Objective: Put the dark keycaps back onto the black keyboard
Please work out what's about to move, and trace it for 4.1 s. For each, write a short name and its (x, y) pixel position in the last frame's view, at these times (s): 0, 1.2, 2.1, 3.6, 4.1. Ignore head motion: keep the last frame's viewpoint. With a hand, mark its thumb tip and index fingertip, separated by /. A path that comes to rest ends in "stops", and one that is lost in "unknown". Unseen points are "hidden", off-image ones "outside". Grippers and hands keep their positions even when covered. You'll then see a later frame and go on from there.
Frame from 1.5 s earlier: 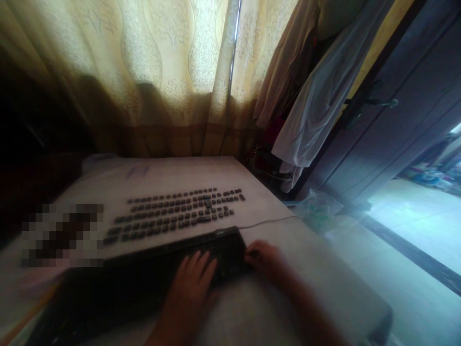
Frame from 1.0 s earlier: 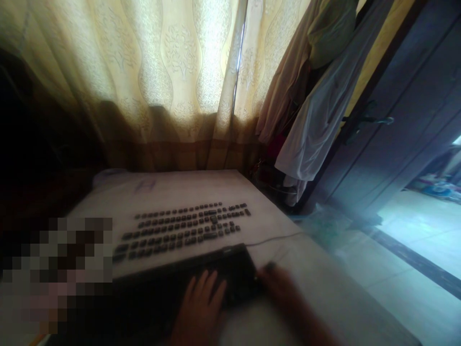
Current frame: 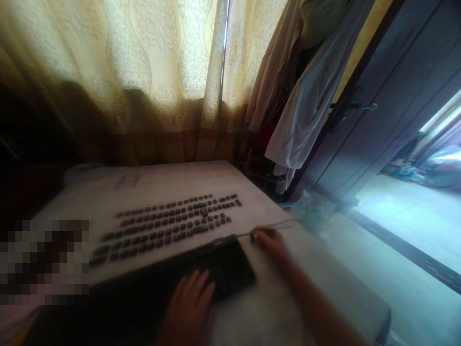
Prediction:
black keyboard: (148, 298) (148, 298) (148, 298) (158, 307) (170, 309)
long dark keycap: (253, 235) (255, 241) (239, 217) (237, 224) (237, 224)
left hand: (206, 303)/(214, 285) (206, 303)/(215, 284) (200, 301)/(213, 286) outside/(43, 329) outside/(63, 329)
right hand: (256, 230)/(254, 232) (260, 234)/(260, 235) (239, 224)/(233, 215) (219, 249)/(219, 256) (187, 285)/(189, 282)

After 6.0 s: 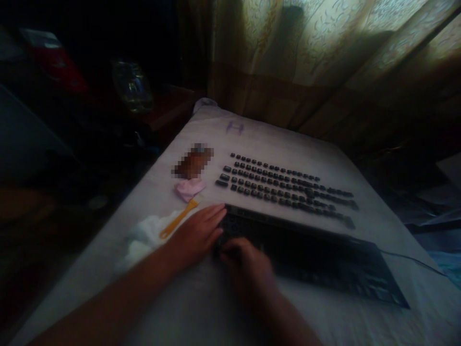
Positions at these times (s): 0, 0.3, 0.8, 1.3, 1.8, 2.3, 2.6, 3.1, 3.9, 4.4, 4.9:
small dark keycap: hidden hidden hidden hidden hidden (232, 239) (229, 237) (221, 200) (220, 193) stops
thin metal-tipped prying tool: (236, 253) (248, 243) (243, 250) (243, 250) (250, 244) (255, 240) (250, 242) (268, 242) (287, 245) (263, 253) (233, 263)
left hand: (219, 228)/(228, 212) (219, 229)/(228, 212) (220, 229)/(228, 212) (220, 229)/(228, 212) (220, 228)/(228, 211) (231, 247)/(231, 237) (226, 242)/(227, 239) (214, 202)/(217, 199) (216, 192)/(216, 189) (223, 203)/(226, 195) (222, 219)/(229, 208)
right hand: (227, 255)/(224, 252) (231, 246)/(234, 241) (228, 253)/(226, 249) (229, 252)/(227, 249) (235, 247)/(240, 242) (244, 240)/(247, 237) (236, 240)/(238, 238) (255, 241)/(254, 238) (274, 247)/(274, 242) (247, 259)/(245, 252) (242, 259)/(232, 261)

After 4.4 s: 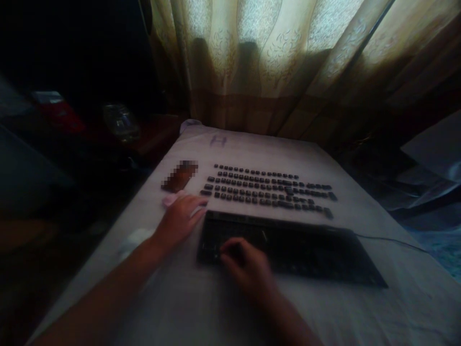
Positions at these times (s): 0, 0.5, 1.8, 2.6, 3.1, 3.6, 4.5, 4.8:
small dark keycap: hidden hidden (224, 247) (222, 246) (221, 243) (222, 243) (213, 207) (214, 202)
thin metal-tipped prying tool: (239, 250) (216, 263) (245, 246) (243, 246) (244, 242) (247, 241) stops
left hand: (203, 210)/(207, 203) (204, 225)/(212, 214) (223, 254)/(223, 244) (220, 250)/(219, 246) (219, 246)/(219, 244) (218, 243)/(218, 240) (208, 208)/(213, 203) (211, 203)/(214, 201)
right hand: (225, 257)/(223, 252) (224, 260)/(214, 262) (235, 248)/(234, 243) (233, 248)/(231, 244) (232, 242)/(234, 240) (236, 239)/(236, 239) stops

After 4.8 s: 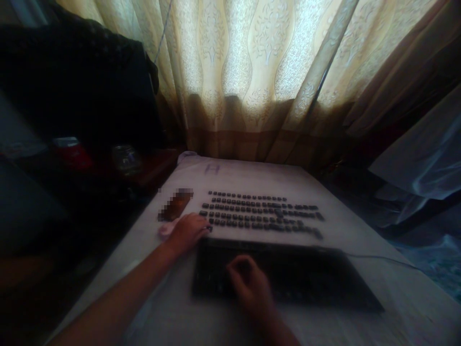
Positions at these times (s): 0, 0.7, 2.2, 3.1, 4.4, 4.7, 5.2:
thin metal-tipped prying tool: (243, 266) (243, 266) (247, 260) (244, 275) (240, 278) (237, 286) (233, 272)
left hand: (206, 230)/(209, 227) (204, 231)/(208, 229) (194, 257)/(202, 250) (196, 259)/(203, 253) (197, 261)/(205, 255) stops
right hand: (230, 267)/(230, 269) (229, 268)/(229, 269) (234, 266)/(238, 258) (232, 287)/(229, 279) (230, 287)/(227, 280) (229, 290)/(223, 286) (227, 284)/(223, 279)

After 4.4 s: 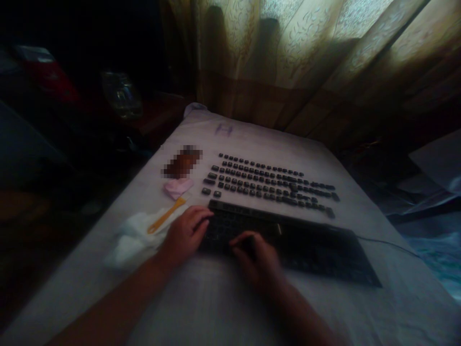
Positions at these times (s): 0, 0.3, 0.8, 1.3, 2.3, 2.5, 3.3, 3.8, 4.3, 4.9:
small dark keycap: hidden hidden hidden hidden hidden hidden (224, 234) (226, 193) stops
thin metal-tipped prying tool: (249, 243) (245, 250) (242, 236) (239, 246) (257, 233) (259, 231) (250, 240) (256, 236) (275, 227) (288, 223)
left hand: (205, 221)/(213, 216) (206, 222)/(213, 217) (206, 222)/(213, 217) (206, 223)/(214, 217) (205, 223)/(214, 218) (211, 226)/(217, 220) (219, 233)/(223, 230) (224, 194)/(227, 192) (222, 194)/(223, 192) (221, 194)/(221, 193)
right hand: (237, 249)/(235, 243) (236, 251)/(231, 247) (234, 245)/(231, 241) (233, 249)/(226, 248) (243, 237)/(243, 233) (243, 238)/(243, 233) (240, 244)/(236, 242) (245, 241)/(242, 239) (260, 230)/(262, 225) (276, 224)/(277, 218)

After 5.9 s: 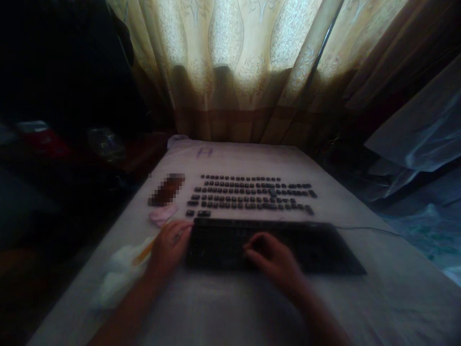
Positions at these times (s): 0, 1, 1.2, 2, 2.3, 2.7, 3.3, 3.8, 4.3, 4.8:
thin metal-tipped prying tool: (259, 245) (254, 256) (253, 256) (249, 261) (249, 262) (255, 255) (242, 268) (255, 258) (249, 261) (264, 257)
left hand: (188, 230)/(193, 228) (206, 216)/(206, 213) (206, 215)/(207, 214) (208, 237)/(209, 223) (209, 241)/(211, 225) (210, 242)/(211, 226) (210, 242)/(212, 226) (220, 254)/(223, 242) (228, 266)/(228, 257) (229, 273)/(228, 255)
right hand: (248, 252)/(249, 247) (247, 264)/(242, 260) (247, 265)/(242, 260) (245, 266)/(239, 263) (246, 264)/(239, 262) (246, 262)/(243, 258) (242, 265)/(236, 270) (245, 262)/(241, 260) (245, 264)/(240, 262) (255, 259)/(250, 256)

